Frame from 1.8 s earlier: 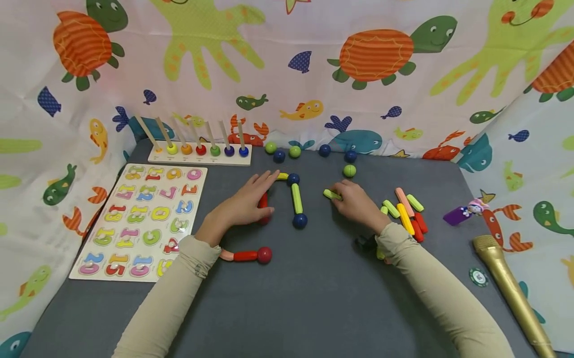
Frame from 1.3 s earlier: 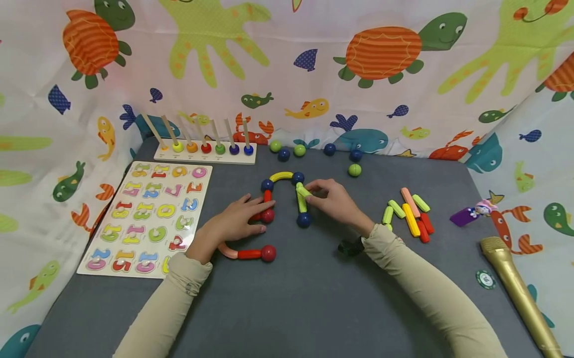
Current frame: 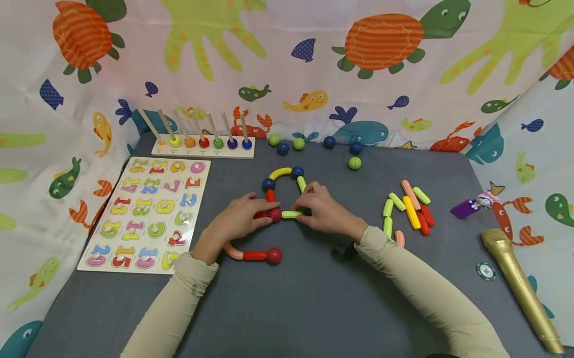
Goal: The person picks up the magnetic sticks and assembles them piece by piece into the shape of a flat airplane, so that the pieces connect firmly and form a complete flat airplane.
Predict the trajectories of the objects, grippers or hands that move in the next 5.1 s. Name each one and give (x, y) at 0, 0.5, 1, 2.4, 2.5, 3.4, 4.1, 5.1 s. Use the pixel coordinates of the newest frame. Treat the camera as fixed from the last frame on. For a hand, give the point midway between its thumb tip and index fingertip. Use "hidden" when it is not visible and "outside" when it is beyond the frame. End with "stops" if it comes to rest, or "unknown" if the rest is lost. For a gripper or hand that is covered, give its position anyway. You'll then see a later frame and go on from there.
magnetic stick and ball assembly: (274, 214) (275, 215) (274, 214) (265, 199) stops
short green magnetic stick: (291, 214) (292, 214) (292, 214) (282, 199) stops
left hand: (277, 212) (278, 212) (278, 212) (274, 240) (273, 242) (252, 209) (245, 209) (268, 244)
right hand: (296, 215) (317, 211) (312, 215) (301, 200) (302, 198) (303, 196) (303, 199) (336, 196)

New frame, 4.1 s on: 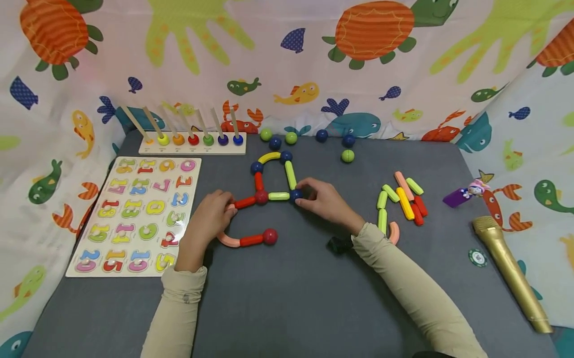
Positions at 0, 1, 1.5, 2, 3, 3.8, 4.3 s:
short green magnetic stick: (390, 193) (390, 193) (391, 190) (385, 184) (289, 244) (272, 252) (272, 252)
left hand: (239, 207) (263, 242) stops
right hand: (297, 195) (330, 191) (387, 192) (386, 184) (292, 241) (284, 232) (283, 162)

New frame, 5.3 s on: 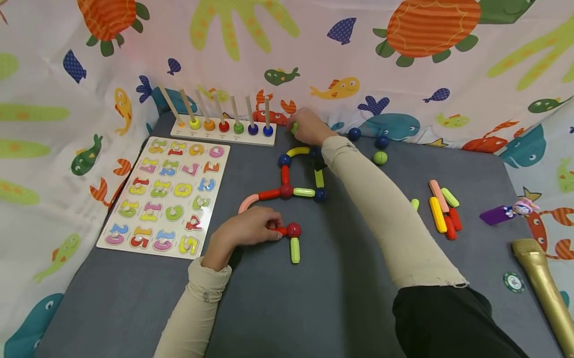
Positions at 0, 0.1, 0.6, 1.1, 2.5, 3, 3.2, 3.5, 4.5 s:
green magnetic ball: (294, 127) (295, 126) (314, 157) (323, 217) (301, 268) (301, 268) (303, 268) (301, 268) (298, 270)
curved pink magnetic stick: (426, 248) (426, 248) (426, 248) hidden hidden (424, 243) (425, 249) (424, 267) (326, 280)
left hand: (284, 234) (284, 234) (304, 237) (301, 241) (300, 239) (300, 248) (306, 258) (308, 266) (305, 265)
right hand: (295, 132) (294, 131) (314, 159) (326, 216) (375, 231) (420, 235) (421, 244) (421, 259) (332, 278)

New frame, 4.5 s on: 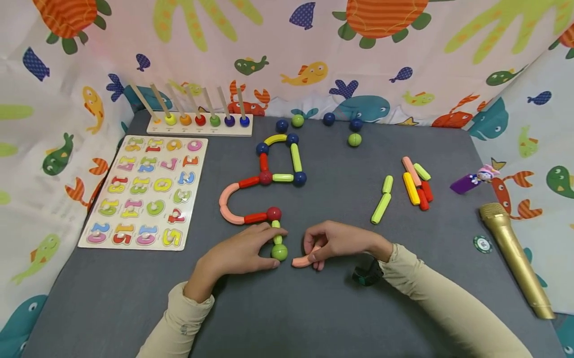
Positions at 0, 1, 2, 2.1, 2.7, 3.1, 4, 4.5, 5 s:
curved pink magnetic stick: (306, 260) (297, 267) (293, 274) (293, 273) (297, 273) stops
green magnetic ball: (298, 120) (298, 120) (299, 122) (302, 128) (313, 158) (317, 199) (315, 258) (315, 264) (315, 264)
long green magnetic stick: (381, 208) (381, 208) (381, 208) (381, 208) (381, 208) (381, 208) (381, 208) (382, 211) (355, 219)
short green magnetic stick: (387, 184) (387, 184) (387, 184) (387, 184) (387, 184) (387, 184) (387, 184) (387, 184) (372, 196)
left hand: (286, 248) (283, 255) (294, 268) (296, 272) stops
right hand: (311, 257) (309, 190) (300, 126) (303, 130) (310, 161) (313, 201) (314, 252) (375, 204) (350, 213)

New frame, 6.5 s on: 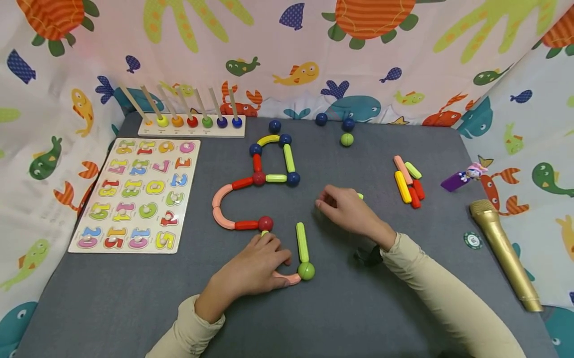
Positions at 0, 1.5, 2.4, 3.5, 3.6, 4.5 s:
short green magnetic stick: (360, 196) (360, 196) (360, 196) (347, 194) (346, 194) (287, 198)
blue magnetic ball: (274, 126) hidden (315, 176) (303, 217) (303, 217) hidden
left hand: (290, 274) (313, 261) (313, 267) (313, 267) (312, 266) (275, 225)
right hand: (319, 204) (280, 132) (313, 176) (328, 199) (341, 198) (288, 207)

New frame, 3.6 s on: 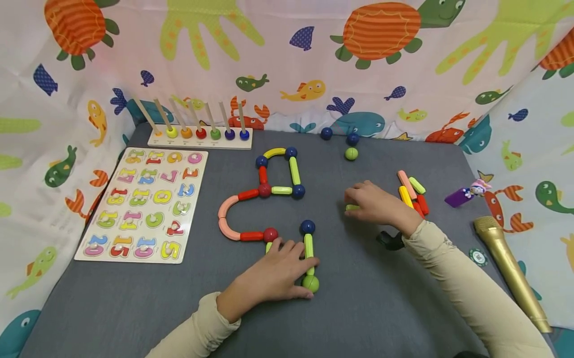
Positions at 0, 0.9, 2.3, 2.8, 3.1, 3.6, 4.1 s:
short green magnetic stick: (352, 208) (297, 211) (292, 230) (295, 231) (295, 230) (297, 229) (293, 221)
left hand: (317, 278) (281, 236) (278, 235) (279, 235) (280, 233) (250, 223) (245, 212)
right hand: (346, 210) (294, 218) (289, 236) (289, 237) (289, 237) (297, 230) (290, 214)

